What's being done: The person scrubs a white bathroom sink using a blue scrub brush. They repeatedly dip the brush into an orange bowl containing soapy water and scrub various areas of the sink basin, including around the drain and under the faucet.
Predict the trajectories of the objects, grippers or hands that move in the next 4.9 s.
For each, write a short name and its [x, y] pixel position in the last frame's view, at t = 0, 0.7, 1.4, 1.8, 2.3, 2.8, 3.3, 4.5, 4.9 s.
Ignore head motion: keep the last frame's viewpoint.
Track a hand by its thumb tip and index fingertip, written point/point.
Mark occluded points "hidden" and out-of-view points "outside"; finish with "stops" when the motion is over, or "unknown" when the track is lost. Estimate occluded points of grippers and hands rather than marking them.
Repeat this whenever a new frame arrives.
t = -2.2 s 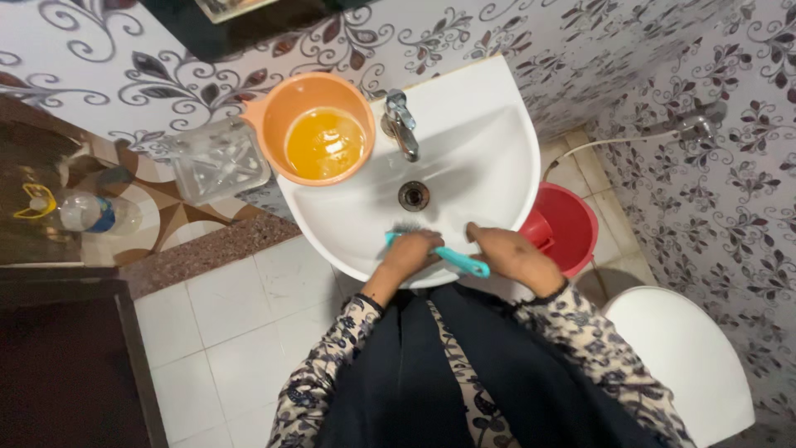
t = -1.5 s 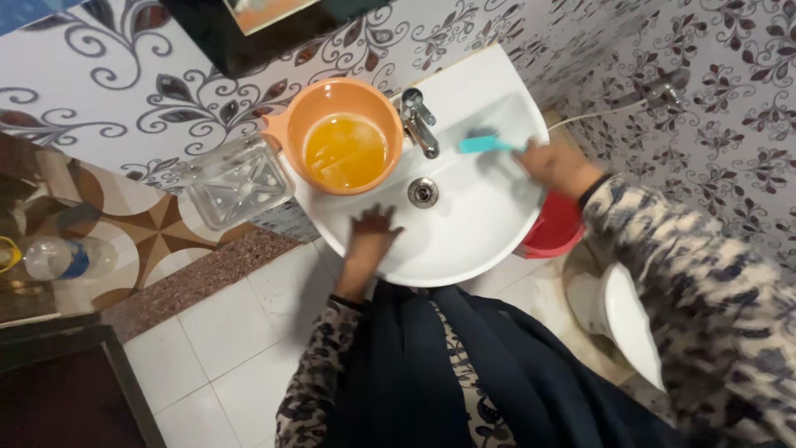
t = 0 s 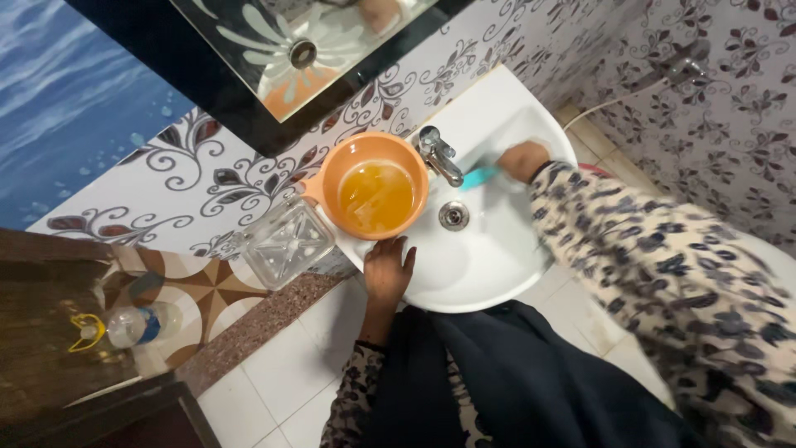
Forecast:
turquoise scrub brush: [485, 174] [480, 214] [441, 240] [489, 253] [500, 277] [514, 245] [468, 265] [481, 289] [509, 278]
left hand: [413, 251]/[403, 240] [623, 317]/[632, 293] [582, 340]/[589, 324] [458, 281]/[446, 256] [511, 299]/[507, 274] [482, 283]/[474, 245] [449, 263]/[434, 246] [439, 263]/[425, 250] [461, 269]/[441, 254]
right hand: [503, 168]/[504, 169] [503, 196]/[499, 194] [480, 240]/[467, 232] [513, 257]/[503, 249] [535, 338]/[518, 309] [509, 283]/[508, 270] [477, 300]/[469, 285] [489, 318]/[489, 303] [521, 318]/[521, 303]

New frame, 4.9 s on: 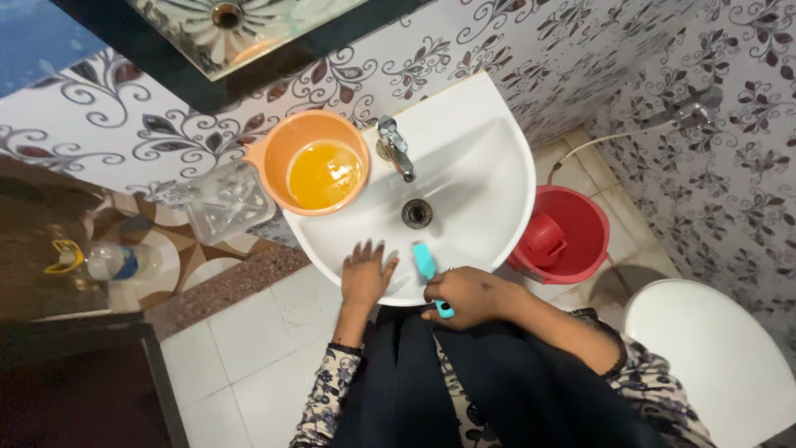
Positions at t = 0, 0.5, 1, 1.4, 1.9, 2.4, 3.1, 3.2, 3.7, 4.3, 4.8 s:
turquoise scrub brush: [432, 276] [452, 243] [403, 252] [379, 262] [384, 251] [452, 226] [440, 240] [419, 255] [377, 279] [445, 241] [410, 285]
left hand: [398, 264]/[382, 246] [393, 268]/[383, 248] [368, 248]/[357, 233] [371, 254]/[361, 235] [368, 252]/[357, 233] [373, 252]/[363, 241] [359, 248]/[356, 233] [360, 249]/[359, 235] [372, 258]/[362, 239] [374, 259]/[364, 245] [373, 259]/[369, 242]
right hand: [434, 317]/[440, 303] [441, 289]/[442, 283] [397, 295]/[397, 289] [383, 285]/[387, 282] [396, 283]/[391, 275] [432, 279]/[437, 269] [445, 275]/[443, 273] [430, 287]/[425, 284] [389, 297]/[384, 295] [433, 284]/[431, 278] [427, 317]/[425, 307]

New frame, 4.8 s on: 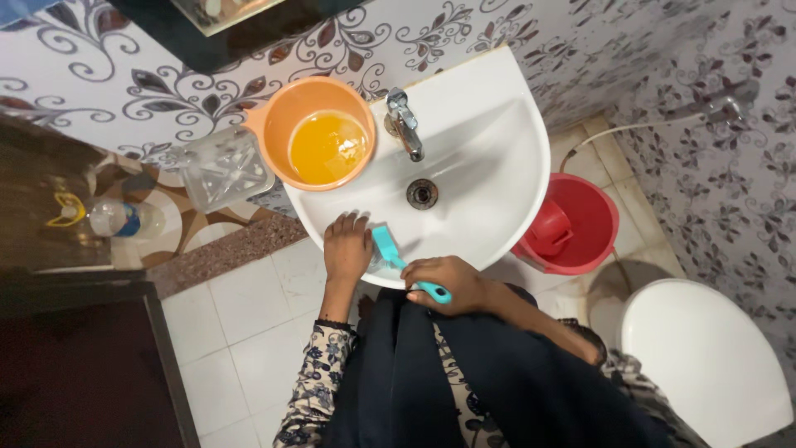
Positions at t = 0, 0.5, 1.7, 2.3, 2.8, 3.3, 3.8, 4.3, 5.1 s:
turquoise scrub brush: [403, 265] [386, 254] [409, 189] [398, 207] [444, 188] [286, 140] [294, 136] [456, 208] [475, 172]
left hand: [368, 232]/[365, 214] [367, 249]/[384, 227] [365, 221]/[356, 200] [355, 212]/[353, 198] [365, 217]/[361, 191] [350, 211]/[337, 175] [342, 208]/[328, 175] [342, 210]/[333, 191] [348, 211]/[347, 203]
right hand: [417, 299]/[416, 289] [398, 303]/[386, 279] [449, 197]/[445, 191] [424, 217]/[423, 214] [473, 220]/[479, 206] [320, 164]/[320, 141] [332, 169]/[331, 141] [477, 231]/[478, 218] [473, 192]/[487, 202]

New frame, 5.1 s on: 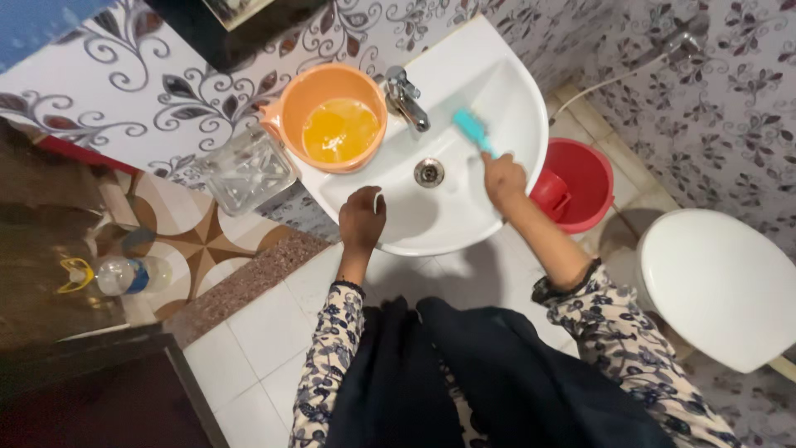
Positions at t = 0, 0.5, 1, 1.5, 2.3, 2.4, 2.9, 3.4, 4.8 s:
turquoise scrub brush: [483, 142] [453, 152] [408, 188] [400, 202] [417, 211] [469, 170] [488, 137] [450, 160] [452, 201]
left hand: [380, 194]/[377, 186] [378, 194]/[374, 188] [373, 199]/[368, 190] [370, 204]/[362, 189] [373, 199]/[365, 188] [372, 200]/[365, 190] [378, 199]/[370, 188] [382, 202]/[374, 188] [446, 228]/[446, 223]
right hand: [486, 160]/[500, 168] [470, 164]/[461, 159] [435, 195]/[428, 187] [427, 216]/[418, 206] [450, 215]/[436, 203] [476, 196]/[463, 185] [501, 171]/[493, 156] [435, 199]/[427, 184] [449, 230]/[450, 211]

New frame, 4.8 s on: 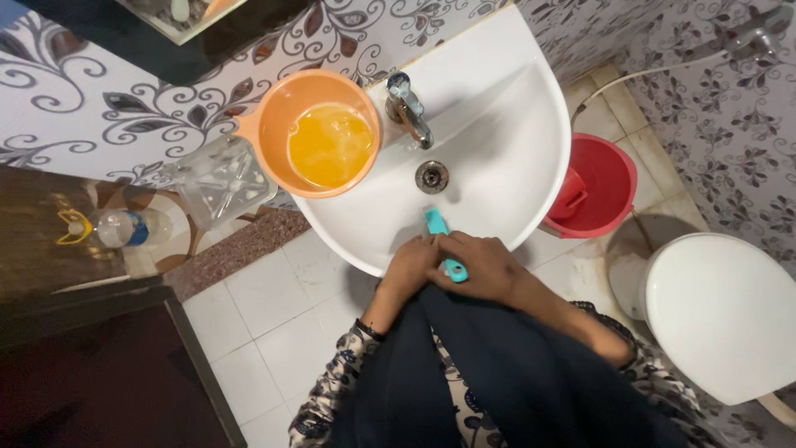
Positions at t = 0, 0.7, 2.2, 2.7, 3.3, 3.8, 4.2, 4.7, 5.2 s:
turquoise scrub brush: [444, 243] [438, 257] [400, 232] [403, 230] [410, 266] [499, 215] [495, 189] [512, 146] [463, 185]
left hand: [438, 254]/[439, 248] [406, 219]/[400, 204] [359, 204]/[370, 197] [345, 206]/[364, 196] [357, 203]/[368, 198] [374, 209]/[371, 202] [382, 212]/[375, 203] stops
right hand: [435, 276]/[439, 252] [426, 292]/[432, 294] [414, 276]/[416, 273] [408, 264]/[417, 260] [426, 305]/[426, 297] [472, 250]/[487, 250] [491, 221]/[488, 212] [483, 196]/[490, 189] [466, 202]/[463, 197]

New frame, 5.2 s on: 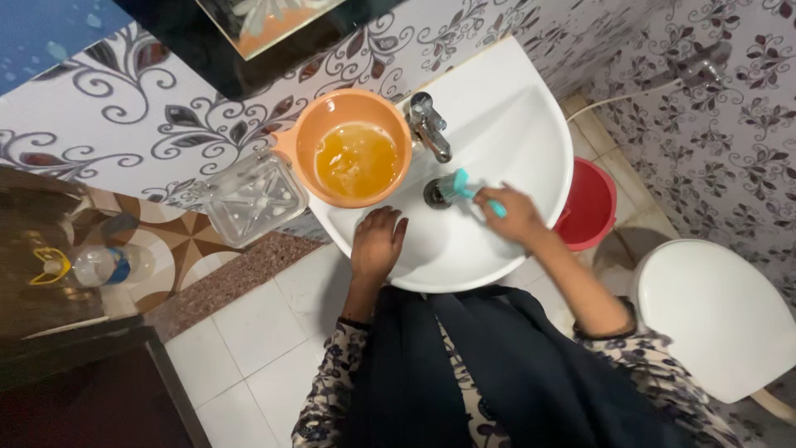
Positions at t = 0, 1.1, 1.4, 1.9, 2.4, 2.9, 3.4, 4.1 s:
turquoise scrub brush: [474, 194] [415, 256] [475, 202] [467, 245] [463, 245] [489, 188] [493, 239] [498, 236]
left hand: [404, 221]/[397, 212] [396, 219]/[391, 209] [396, 220]/[391, 210] [398, 219]/[393, 211] [427, 242]/[417, 218] [476, 248]/[467, 210] [510, 255]/[501, 216] [510, 246]/[506, 232]
right hand: [478, 209]/[475, 206] [432, 274]/[426, 267] [467, 242]/[468, 238] [450, 275]/[460, 261] [454, 259]/[464, 253] [480, 215]/[482, 210] [508, 255]/[500, 242] [529, 247]/[518, 230]

